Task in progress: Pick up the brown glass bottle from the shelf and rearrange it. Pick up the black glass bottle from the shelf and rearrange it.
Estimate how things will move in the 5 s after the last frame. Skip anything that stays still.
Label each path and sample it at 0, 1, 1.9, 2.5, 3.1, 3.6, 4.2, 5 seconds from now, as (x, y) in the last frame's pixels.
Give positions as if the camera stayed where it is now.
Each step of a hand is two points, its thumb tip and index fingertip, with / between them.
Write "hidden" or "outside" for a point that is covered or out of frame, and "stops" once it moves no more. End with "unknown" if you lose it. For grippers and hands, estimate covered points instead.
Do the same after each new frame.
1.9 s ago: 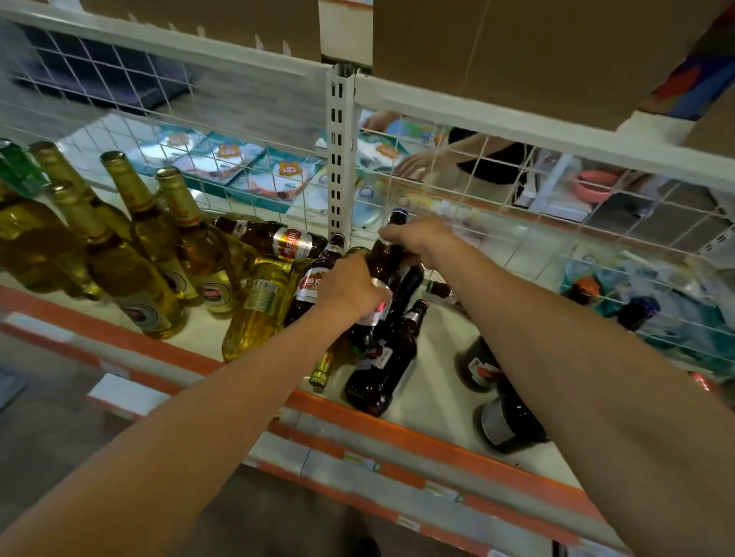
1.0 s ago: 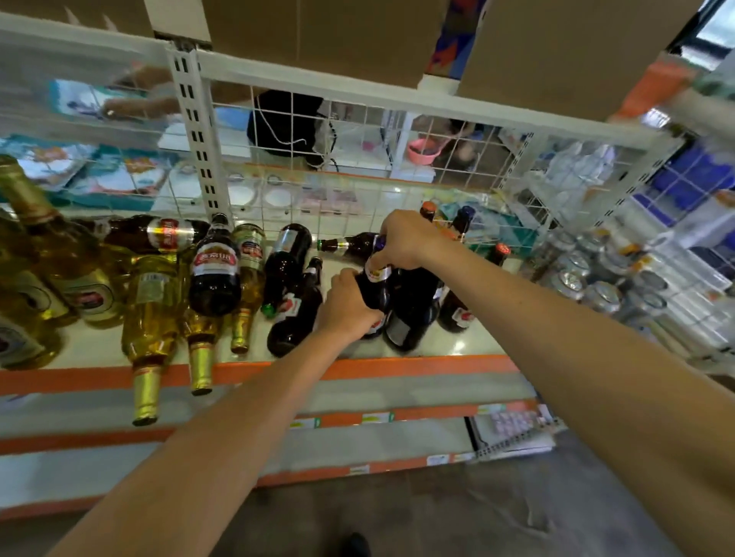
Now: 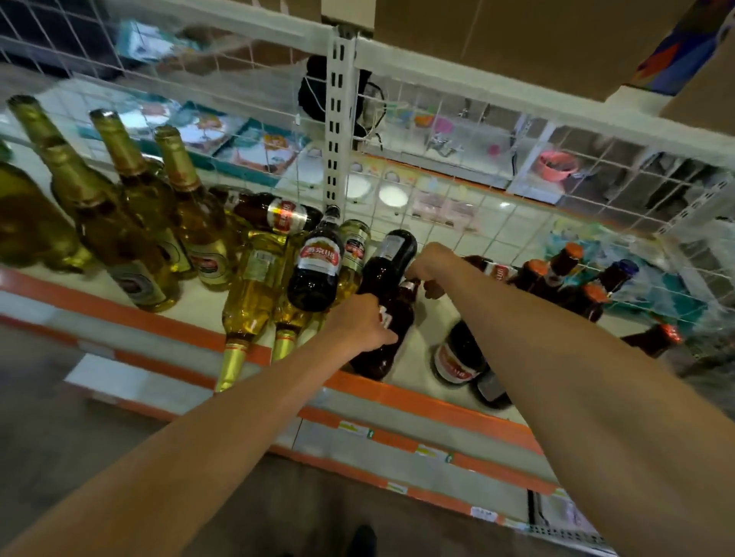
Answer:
brown beer bottle with red cap: (387, 333) (425, 307) (440, 308) stops
brown beer bottle with green cap: (488, 270) (488, 270) (488, 270) (489, 246) (489, 245) (485, 232) (450, 220) (477, 246)
left hand: (396, 334)/(375, 318) (424, 340)/(412, 314) (425, 265)/(422, 246) (460, 290)/(462, 292) (451, 295)/(446, 298) (457, 288)/(449, 277) (456, 277)/(455, 258) (454, 287)/(472, 269)
right hand: (409, 275)/(418, 275) (423, 271)/(442, 254) (466, 222)/(475, 220) (431, 263)/(443, 255) (436, 256)/(431, 245) (453, 238)/(452, 224) (442, 212)/(440, 196) (501, 245)/(494, 227)

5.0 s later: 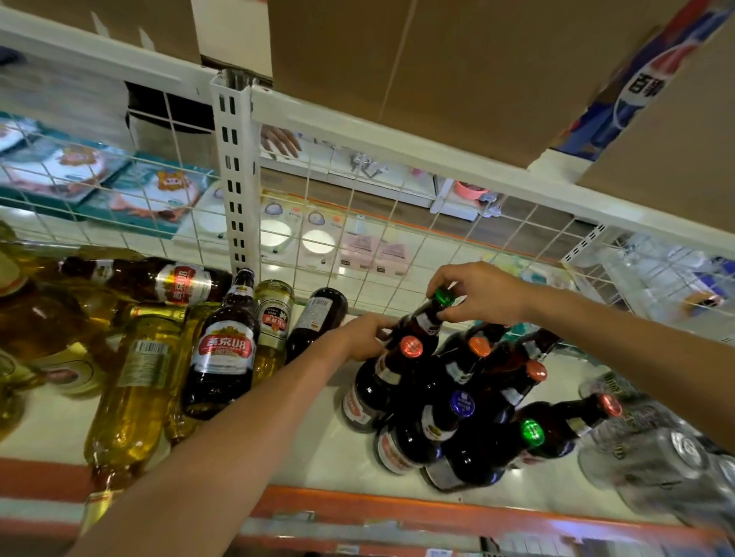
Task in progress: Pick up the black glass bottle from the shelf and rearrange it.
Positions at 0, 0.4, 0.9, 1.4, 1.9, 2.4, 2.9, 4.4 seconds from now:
dark beer bottle with blue cap and red-white label: (223, 350) (223, 350) (223, 350) (229, 352) (245, 380) (328, 442) (361, 449) (355, 442)
black beer bottle with green cap: (316, 322) (316, 322) (316, 322) (316, 322) (316, 322) (316, 322) (316, 322) (313, 342)
left hand: (391, 355)/(408, 331) (313, 302)/(321, 286) (224, 307)/(215, 289) (249, 354)/(214, 345) (277, 410)/(244, 375) (355, 470)/(328, 432) (380, 478)/(332, 425) (243, 338)/(248, 307)
right hand: (437, 315)/(428, 295) (343, 305)/(335, 292) (288, 373)/(282, 361) (233, 288)/(248, 293) (230, 290)/(239, 283) (320, 413)/(326, 377) (373, 441)/(363, 398) (316, 380)/(290, 370)

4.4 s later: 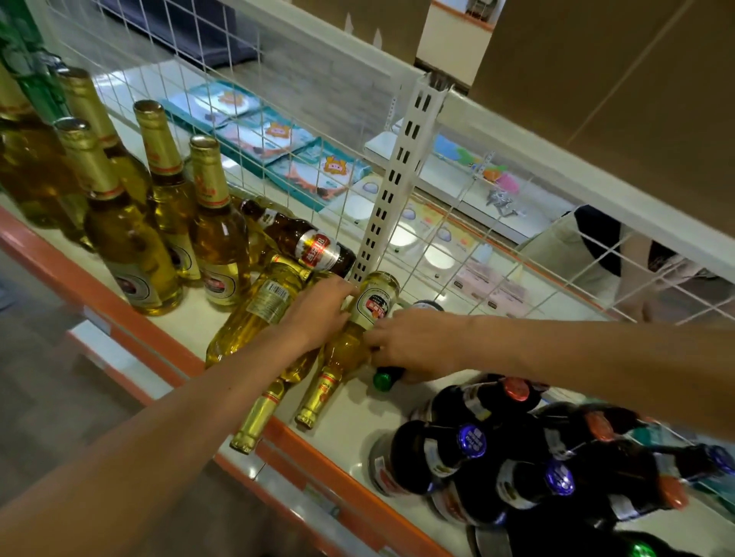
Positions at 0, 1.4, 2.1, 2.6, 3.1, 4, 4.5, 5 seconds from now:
black beer bottle with green cap: (404, 345) (458, 359) stops
brown beer bottle with purple cap: (307, 243) (306, 241) (312, 250) (318, 238) (376, 236) (459, 315) (452, 319) (452, 319)
left hand: (348, 313)/(361, 288) (363, 279)/(348, 261) (315, 247)/(304, 243) (321, 244)/(296, 231) (386, 259)/(361, 227) (445, 334)/(450, 315) (430, 315)/(425, 285) (313, 366)/(318, 320)
right hand: (398, 379)/(377, 359) (384, 229)/(389, 218) (251, 225)/(266, 215) (283, 205)/(297, 188) (381, 207)/(399, 185) (474, 292)/(490, 284) (484, 279)/(490, 257) (375, 311)/(386, 275)

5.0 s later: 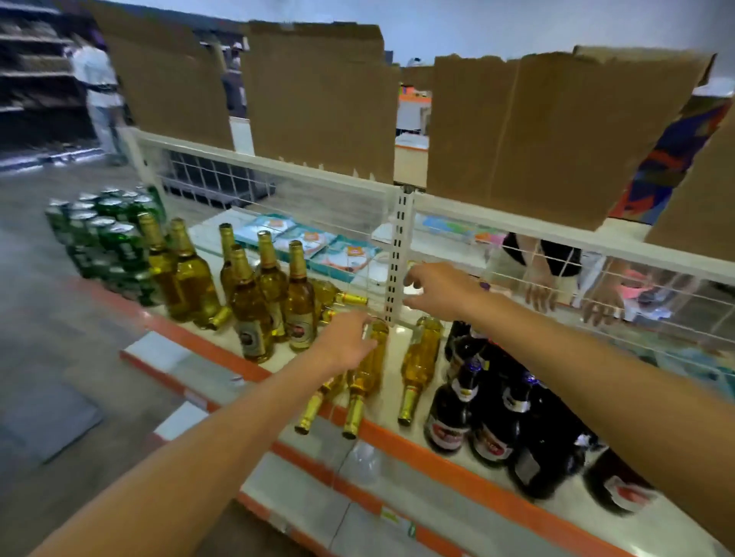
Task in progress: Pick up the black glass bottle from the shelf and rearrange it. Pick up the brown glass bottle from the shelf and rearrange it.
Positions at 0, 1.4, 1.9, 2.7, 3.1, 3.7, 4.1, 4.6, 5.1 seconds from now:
golden beer bottle with foil neck: (220, 316) (220, 316) (220, 316) (243, 279) (231, 238) (209, 236) (203, 236) (197, 211) (197, 211)
left hand: (376, 339)/(373, 319) (201, 187)/(200, 179) (228, 232)/(238, 228) (220, 238)/(231, 234) (221, 243)/(240, 236) (199, 256)/(220, 260) (196, 265)/(216, 263) (234, 178)/(243, 179) (338, 242)/(349, 233)
right hand: (402, 297)/(404, 283) (222, 198)/(225, 191) (237, 262)/(227, 264) (231, 293)/(230, 296) (233, 246)/(224, 240) (209, 234)/(208, 225) (207, 238)/(206, 226) (279, 193)/(286, 183) (358, 272)/(371, 261)

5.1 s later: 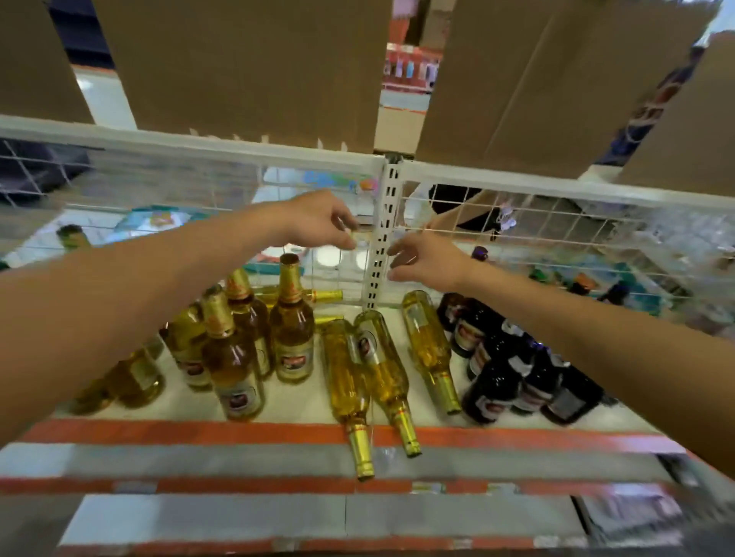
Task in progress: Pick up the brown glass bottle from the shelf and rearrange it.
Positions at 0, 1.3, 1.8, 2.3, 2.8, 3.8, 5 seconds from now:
golden beer bottle with foil neck: (310, 296) (275, 303) (261, 294) (234, 271) (196, 266) (184, 274) (184, 274)
left hand: (359, 246)/(358, 229) (259, 278)/(264, 269) (247, 277)/(253, 266) (218, 274)/(218, 268) (181, 264)/(186, 265) (200, 191)/(203, 198) (253, 318)/(267, 317)
right hand: (386, 276)/(388, 256) (326, 287)/(336, 295) (318, 283)/(322, 289) (268, 231)/(274, 227) (204, 209)/(216, 205) (269, 235)/(275, 230) (321, 317)/(319, 320)

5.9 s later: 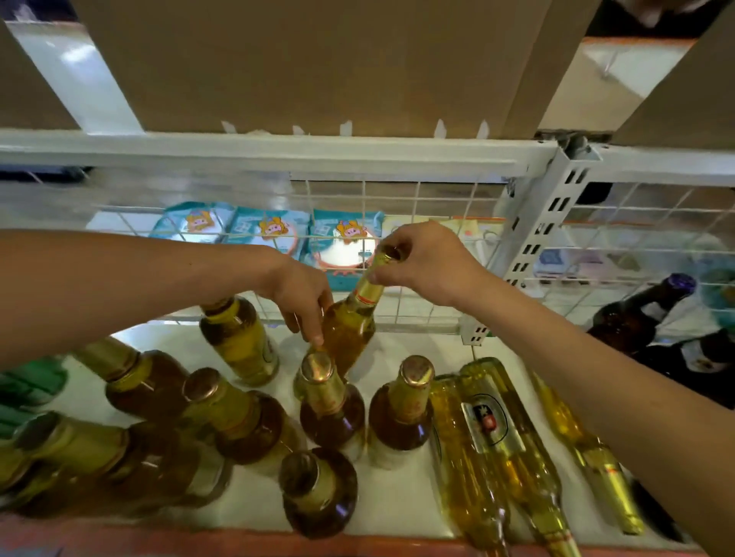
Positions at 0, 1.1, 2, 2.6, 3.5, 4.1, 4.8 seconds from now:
golden beer bottle with foil neck: (346, 325) (351, 345) stops
golden beer bottle with foil neck: (511, 442) (511, 442) (525, 455) (509, 330) (483, 346) stops
golden beer bottle with foil neck: (465, 465) (465, 465) (465, 465) (465, 465) (454, 467) (486, 485) (472, 377)
left hand: (318, 340)/(326, 331) (529, 155)/(516, 123) (501, 422)/(519, 408) (491, 363)/(470, 339) (465, 454)/(470, 434) (465, 499)/(491, 465) (476, 420)/(445, 394)
right hand: (367, 274)/(376, 254) (569, 418)/(567, 380) outside/(579, 525) (552, 315)/(566, 288) (527, 496)/(528, 470) outside (499, 371)/(517, 367)

